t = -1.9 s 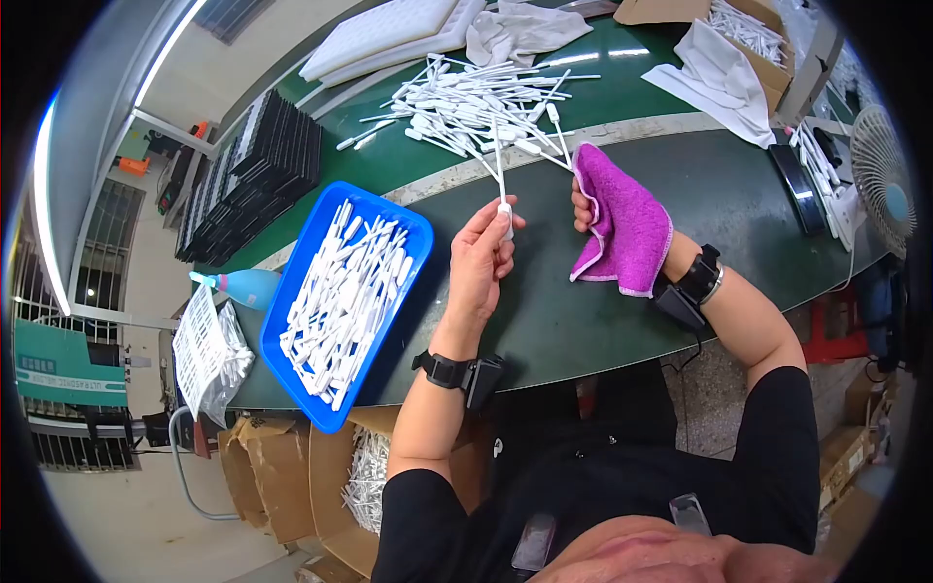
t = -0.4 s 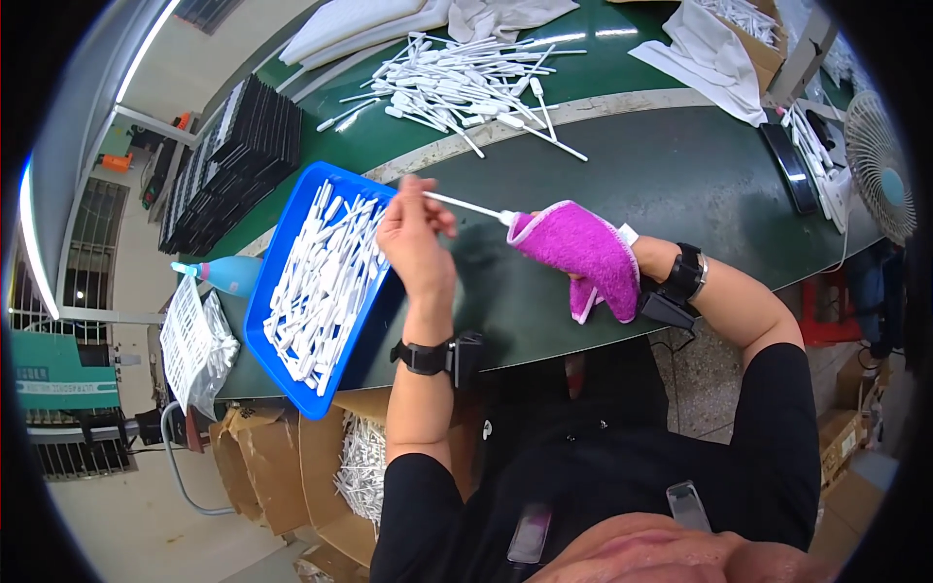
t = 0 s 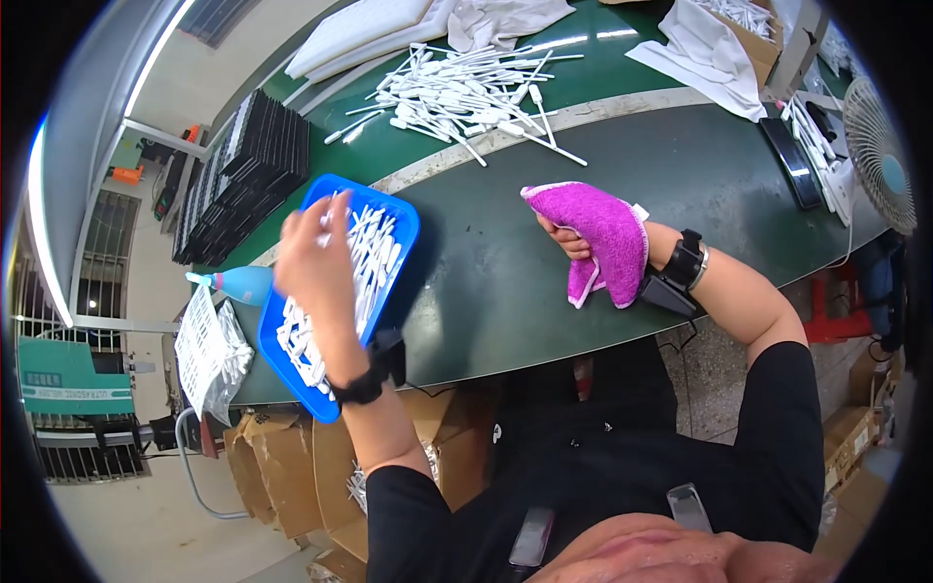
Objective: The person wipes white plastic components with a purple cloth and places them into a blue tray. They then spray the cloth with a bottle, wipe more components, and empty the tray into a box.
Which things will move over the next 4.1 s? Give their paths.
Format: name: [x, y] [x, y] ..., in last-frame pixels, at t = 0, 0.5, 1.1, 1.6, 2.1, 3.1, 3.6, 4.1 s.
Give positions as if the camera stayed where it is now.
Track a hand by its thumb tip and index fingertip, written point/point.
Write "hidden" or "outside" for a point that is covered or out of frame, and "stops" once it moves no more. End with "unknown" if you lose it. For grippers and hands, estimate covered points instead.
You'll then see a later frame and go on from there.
purple cloth: [601, 233] [595, 227] [600, 215] [602, 213] stops
white plastic component: [542, 143] [542, 143] [542, 143] [538, 139] [513, 178] [474, 161] [475, 161] [510, 164]
left hand: [333, 200]/[329, 205] [482, 162]/[482, 163] [449, 142]/[454, 138] [500, 122]/[497, 108] [486, 203]/[473, 198] [472, 194]/[479, 181] [470, 194]/[478, 183] [488, 200]/[495, 189]
right hand: [554, 213]/[551, 230] [541, 201]/[540, 220] [552, 173]/[551, 192] unknown

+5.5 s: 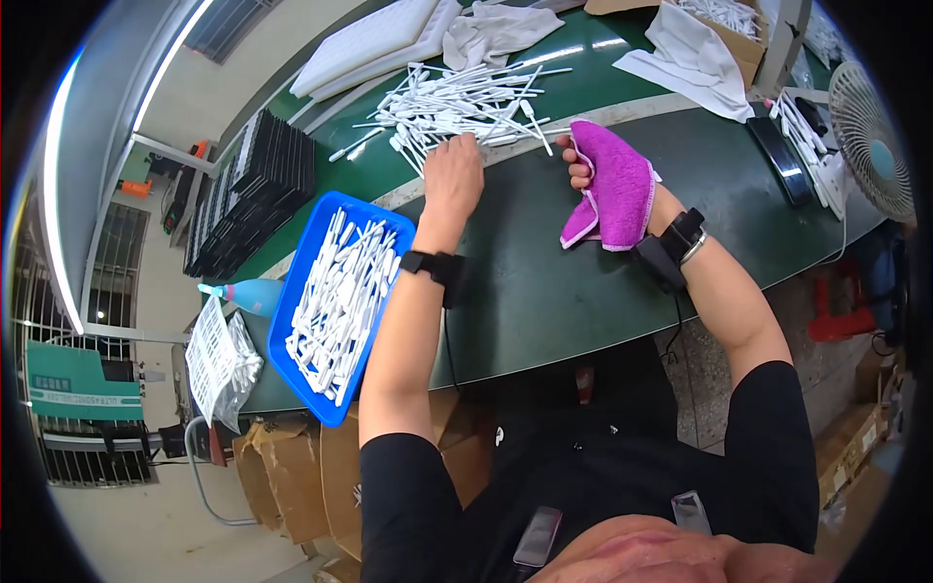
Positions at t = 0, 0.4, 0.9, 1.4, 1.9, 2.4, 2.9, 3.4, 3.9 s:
purple cloth: [614, 184] [611, 176] [607, 194] [608, 193] [606, 192] [614, 193] [649, 146] [591, 197] [583, 223]
white plastic component: hidden [470, 178] [486, 181] [491, 176] [491, 174] [551, 202] [622, 159] stops
white plastic component: hidden hidden hidden hidden hidden hidden hidden [523, 185] [480, 175]
left hand: [472, 156]/[471, 149] [484, 191]/[493, 186] [496, 193]/[509, 185] [499, 198]/[513, 191] [499, 197]/[514, 190] [515, 200]/[528, 205] [454, 149]/[453, 148] [505, 190]/[506, 185] [516, 186]/[518, 183]
right hand: [584, 135]/[563, 145] [589, 142]/[562, 142] [577, 159]/[551, 163] [573, 158]/[553, 164] [575, 169]/[555, 167] [576, 154]/[555, 158] [616, 115]/[612, 98] [541, 174]/[534, 175] [532, 196]/[524, 186]

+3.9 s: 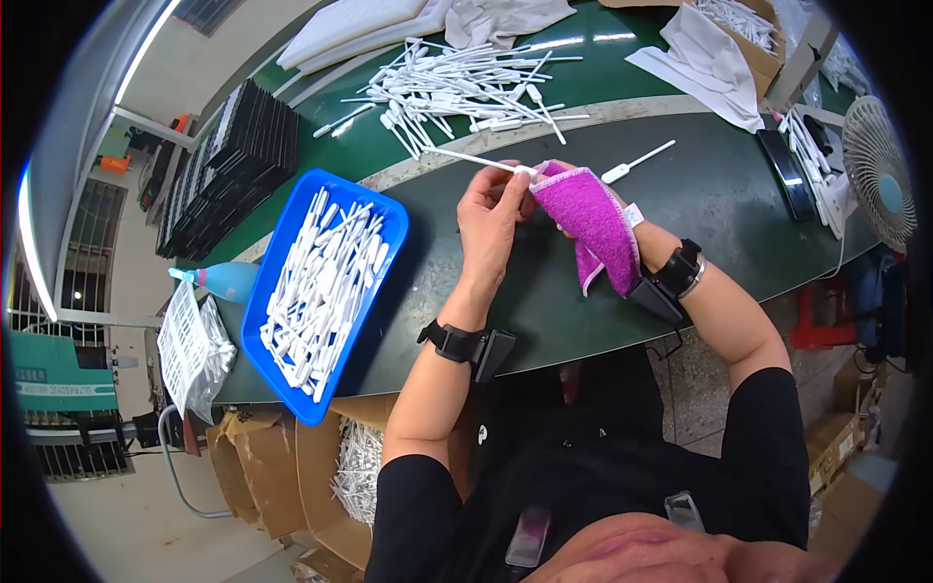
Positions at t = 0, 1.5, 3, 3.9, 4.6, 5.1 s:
purple cloth: [590, 222] [593, 212] [571, 246] [587, 228] [582, 226] [587, 208]
white plastic component: [484, 162] [569, 181] [492, 182] hidden hidden hidden
left hand: [523, 177]/[524, 173] [570, 210]/[577, 211] [467, 168]/[486, 170] [339, 179]/[327, 188] [391, 127]/[389, 125] [481, 156]/[477, 141]
right hand: [539, 189]/[529, 177] [570, 168]/[566, 173] [533, 227]/[523, 208] [543, 182]/[538, 205] [546, 175]/[539, 195] [562, 157]/[544, 166]

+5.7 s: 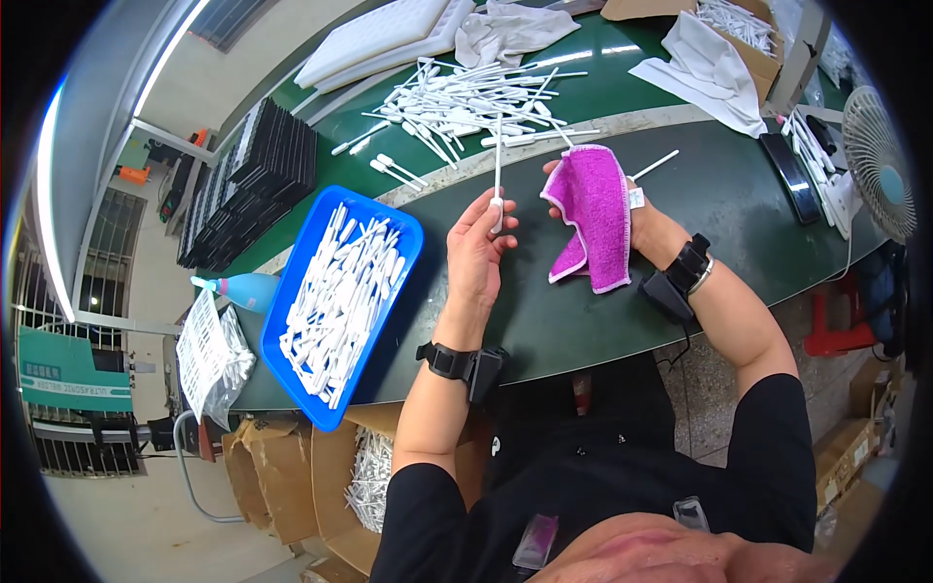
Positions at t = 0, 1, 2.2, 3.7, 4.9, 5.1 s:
purple cloth: [595, 214] [598, 242] [597, 238] [595, 212] [601, 238] [582, 228]
white plastic component: [497, 175] [567, 200] hidden hidden hidden hidden
white plastic component: [401, 169] [401, 169] [401, 169] [545, 174] [583, 250] [567, 220]
white plastic component: [394, 176] [394, 176] [394, 176] [535, 178] [502, 210] [502, 210]
left hand: [494, 206]/[498, 189] [569, 224]/[580, 238] [363, 177]/[360, 173] [525, 190]/[527, 198] [588, 257]/[591, 265] [579, 247]/[585, 259]
right hand: [580, 168]/[551, 172] [564, 196]/[562, 214] [551, 187]/[540, 217] [577, 156]/[553, 150] [599, 156]/[576, 178] [574, 164]/[554, 188]

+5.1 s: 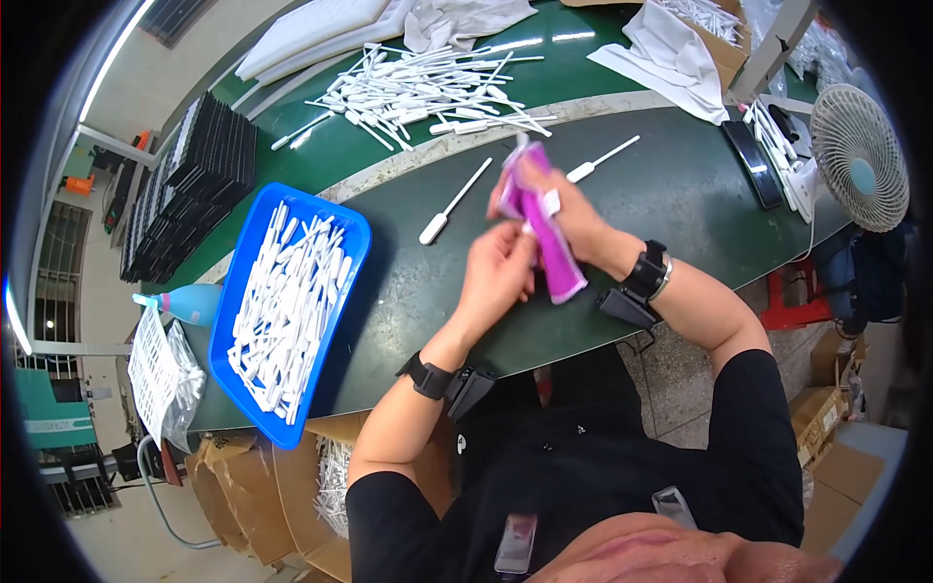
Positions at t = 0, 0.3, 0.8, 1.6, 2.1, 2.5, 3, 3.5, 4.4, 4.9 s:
purple cloth: [542, 219] [555, 233] [549, 280] [555, 268] [565, 263] [558, 244] [550, 228] [567, 224] [529, 281] [531, 255]
white plastic component: [526, 211] [532, 204] [495, 228] [513, 256] [344, 224] hidden hidden hidden hidden hidden
white plastic component: [455, 203] [455, 203] [455, 203] [455, 203] [455, 203] [429, 167] [447, 180] [550, 218] [451, 215] [263, 309]
left hand: [538, 238]/[544, 250] [532, 224]/[543, 253] [458, 182]/[483, 203] [473, 261]/[480, 257] [368, 220]/[338, 224] [437, 209]/[424, 216] [439, 203]/[455, 212] [546, 249]/[547, 260] [414, 194]/[443, 201] [239, 290]/[254, 287]
right hand: [533, 151]/[511, 177] [536, 153]/[518, 183] [496, 221]/[510, 256] [501, 199]/[504, 233] [498, 202]/[502, 238] [517, 173]/[511, 204] [527, 156]/[506, 185] [560, 138]/[536, 154] [492, 248]/[496, 260] [508, 185]/[501, 162]

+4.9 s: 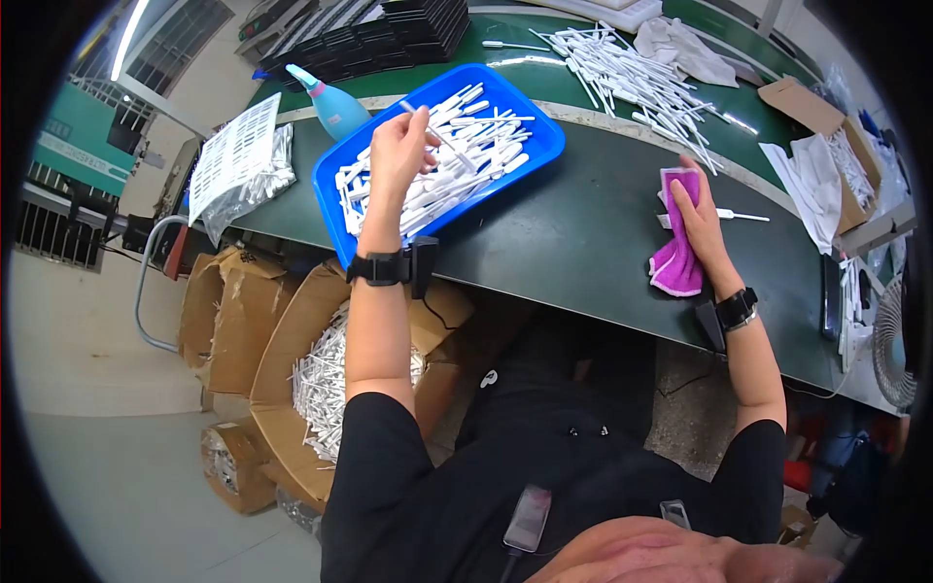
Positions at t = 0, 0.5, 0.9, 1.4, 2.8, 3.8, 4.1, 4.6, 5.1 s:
purple cloth: [678, 236] [420, 112] stops
blue plastic tray: [440, 163] [432, 169] [455, 201] [485, 208] [845, 327] [891, 189] hidden hidden [712, 348]
left hand: [424, 111]/[432, 120] [447, 227]/[446, 211] [432, 274]/[441, 260] [315, 212]/[311, 203] [410, 156]/[416, 150] [365, 156]/[372, 149] [365, 156]/[371, 149] [366, 158]/[371, 150] [375, 157]/[376, 148]
right hand: [677, 185]/[675, 168] [589, 122]/[586, 121] [555, 154]/[555, 170] [557, 305]/[561, 287] [822, 306]/[820, 305] [831, 279]/[834, 296] [832, 273]/[838, 293] [888, 318]/[888, 359] [686, 357]/[750, 366]

